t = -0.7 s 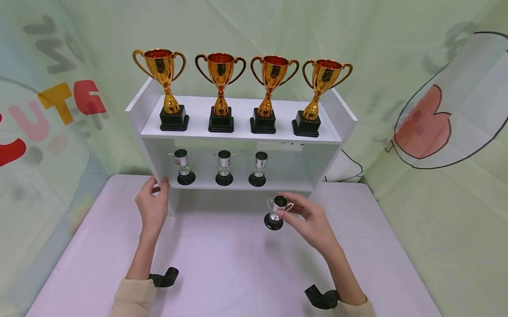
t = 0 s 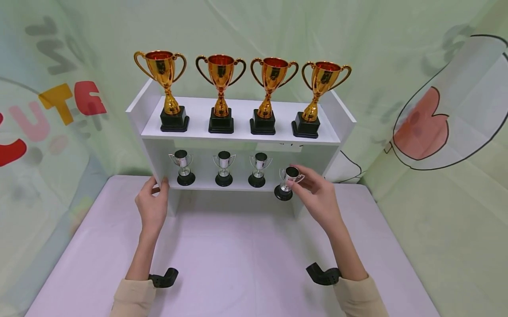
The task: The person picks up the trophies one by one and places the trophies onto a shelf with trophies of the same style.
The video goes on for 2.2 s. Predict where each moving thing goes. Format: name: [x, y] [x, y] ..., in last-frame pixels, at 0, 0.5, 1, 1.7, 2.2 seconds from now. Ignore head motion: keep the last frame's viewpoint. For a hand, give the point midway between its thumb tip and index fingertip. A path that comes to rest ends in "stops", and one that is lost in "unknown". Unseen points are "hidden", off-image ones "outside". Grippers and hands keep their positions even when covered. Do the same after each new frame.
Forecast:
small silver trophy: [287, 183] [289, 174] stops
right hand: [301, 175] [302, 164] [304, 159] [304, 170] [310, 184]

